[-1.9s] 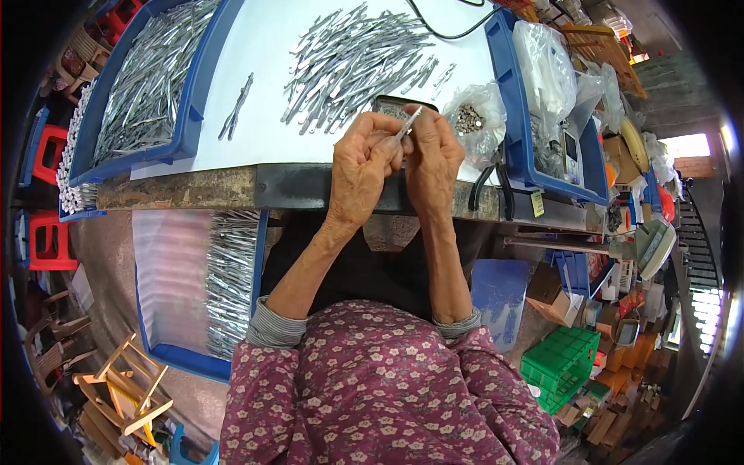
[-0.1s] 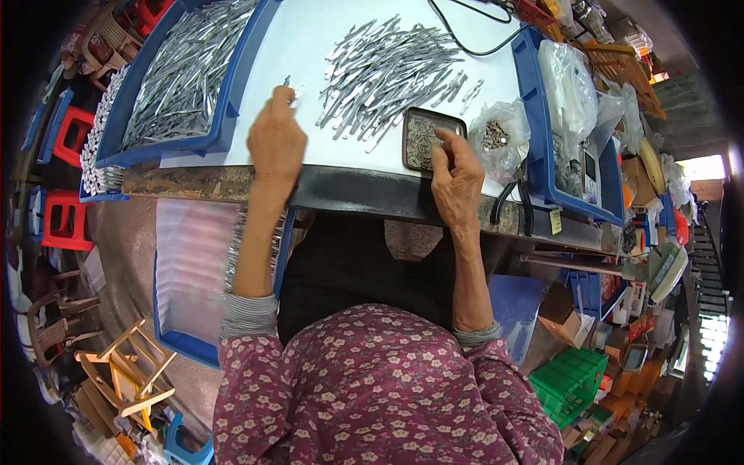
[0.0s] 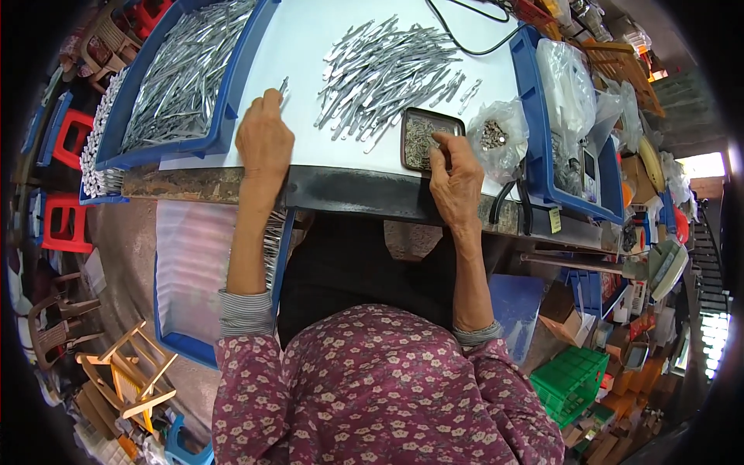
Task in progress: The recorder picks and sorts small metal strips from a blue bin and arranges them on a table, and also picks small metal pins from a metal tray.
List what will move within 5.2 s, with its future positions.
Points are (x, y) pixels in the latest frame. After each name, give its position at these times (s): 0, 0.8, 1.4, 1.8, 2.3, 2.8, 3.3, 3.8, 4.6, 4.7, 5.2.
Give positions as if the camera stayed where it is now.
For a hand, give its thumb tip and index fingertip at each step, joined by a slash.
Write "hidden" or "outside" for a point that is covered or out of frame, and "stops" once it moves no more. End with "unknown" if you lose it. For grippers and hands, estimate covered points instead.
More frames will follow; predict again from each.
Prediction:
flat silver metal strip: (284, 98) (277, 120) stops
flat silver metal strip: hidden hidden (397, 114) (418, 127) (419, 133) (424, 126) (432, 118) (423, 129) (424, 133) (423, 133) (429, 137)
left hand: (274, 110)/(279, 99) (369, 110)/(372, 102) (386, 118)/(380, 120) (394, 135)/(386, 139) (394, 132)/(390, 141) (415, 117)/(408, 123) (438, 124)/(438, 118) (425, 133)/(426, 136) (418, 143)/(422, 141) (417, 143)/(423, 140) (422, 149)/(426, 145)
right hand: (438, 150)/(440, 135) (447, 157)/(449, 151) (439, 149)/(444, 149) (445, 146)/(446, 144) (460, 136)/(453, 136) (453, 134)/(445, 135) (447, 139)/(437, 138) (459, 139)/(453, 136) (454, 139)/(447, 133) (450, 139)/(445, 133) (445, 143)/(445, 134)

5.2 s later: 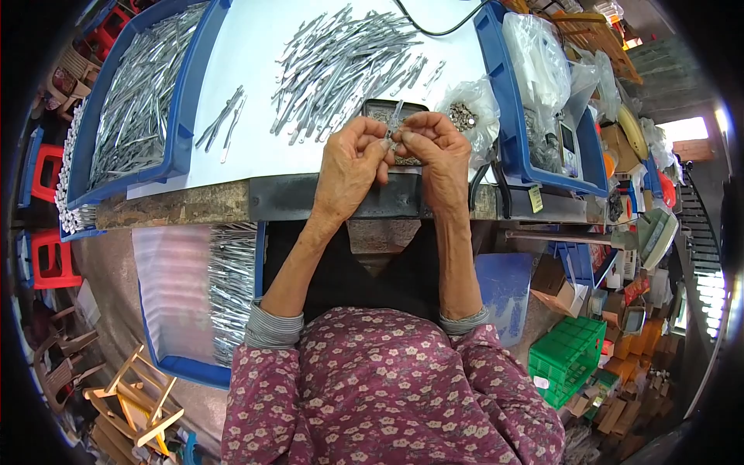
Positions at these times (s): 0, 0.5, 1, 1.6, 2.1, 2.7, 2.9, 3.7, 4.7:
flat silver metal strip: (391, 128) (396, 132) (394, 131) (399, 139) (406, 132) (395, 136) stops
right hand: (408, 133)/(408, 122) (412, 133)/(415, 124) (410, 129)/(414, 122) (410, 137)/(416, 135) (417, 132)/(425, 128) (410, 135)/(418, 130) (407, 135)/(416, 131) (413, 135)/(415, 115) (407, 138)/(415, 117)

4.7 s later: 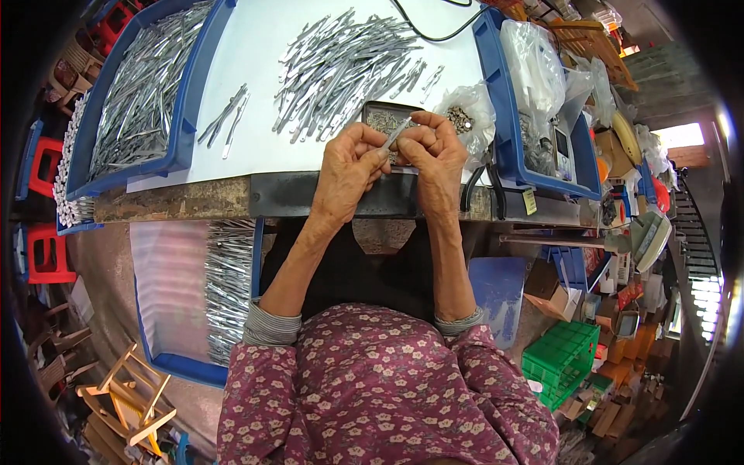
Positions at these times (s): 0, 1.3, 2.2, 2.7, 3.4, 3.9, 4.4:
left hand: (386, 150)/(386, 148) (384, 153)/(385, 152) (384, 151)/(384, 149) (388, 150)/(389, 153) (388, 147)/(385, 148) (383, 145)/(383, 131) (380, 149)/(387, 141)
right hand: (405, 140)/(414, 119) (403, 142)/(410, 117) (403, 143)/(408, 115) (410, 116)/(396, 124) (407, 118)/(408, 138) (403, 112)/(403, 135) (462, 130)/(462, 125)

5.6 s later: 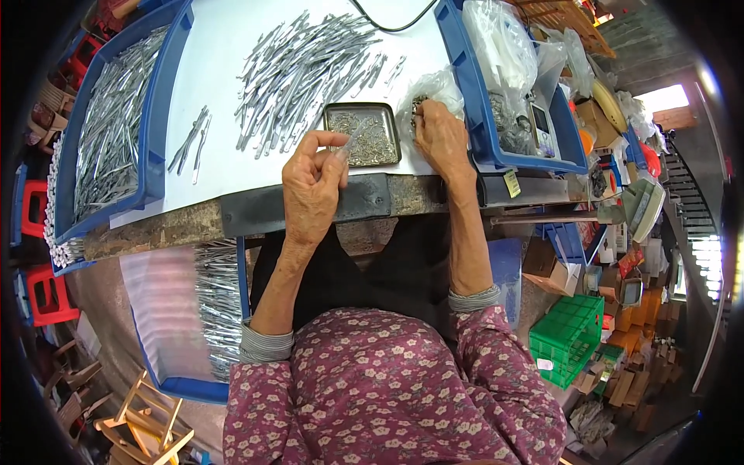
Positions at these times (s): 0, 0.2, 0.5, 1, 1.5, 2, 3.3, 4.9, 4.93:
flat silver metal strip: (346, 146) (347, 142) (350, 147) (342, 147) (360, 139) (364, 147) (353, 144) (364, 128) (362, 126)
left hand: (343, 152)/(347, 143) (341, 148)/(345, 141) (345, 156)/(349, 146) (346, 153)/(348, 145) (354, 146)/(356, 137) (361, 149)/(362, 141) (355, 147)/(355, 142) (353, 139)/(360, 136) (353, 138)/(359, 136)
right hand: (422, 117)/(426, 114) (417, 112)/(422, 108) (417, 116)/(420, 114) (432, 111)/(431, 111) (373, 135)/(374, 129) (373, 146)/(373, 141) (362, 143)/(373, 129) (376, 118)/(374, 112) (376, 118)/(375, 111)

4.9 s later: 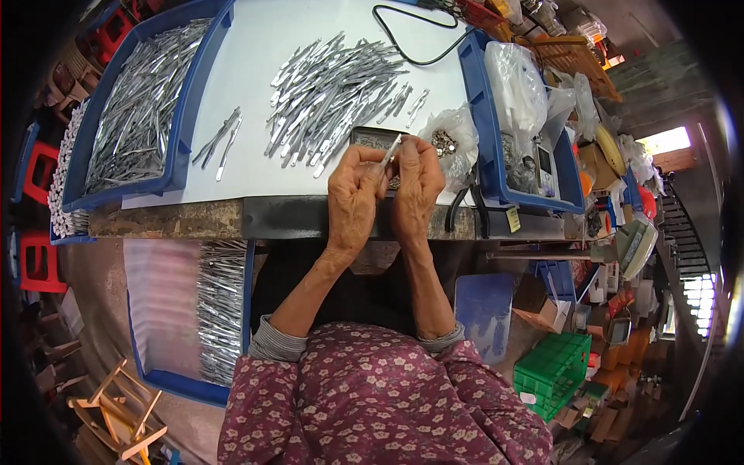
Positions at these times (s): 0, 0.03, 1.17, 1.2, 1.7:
right hand: (400, 146)/(398, 141) (401, 147)/(398, 140) (398, 156)/(386, 167) (400, 155)/(387, 167) (402, 156)/(391, 160)

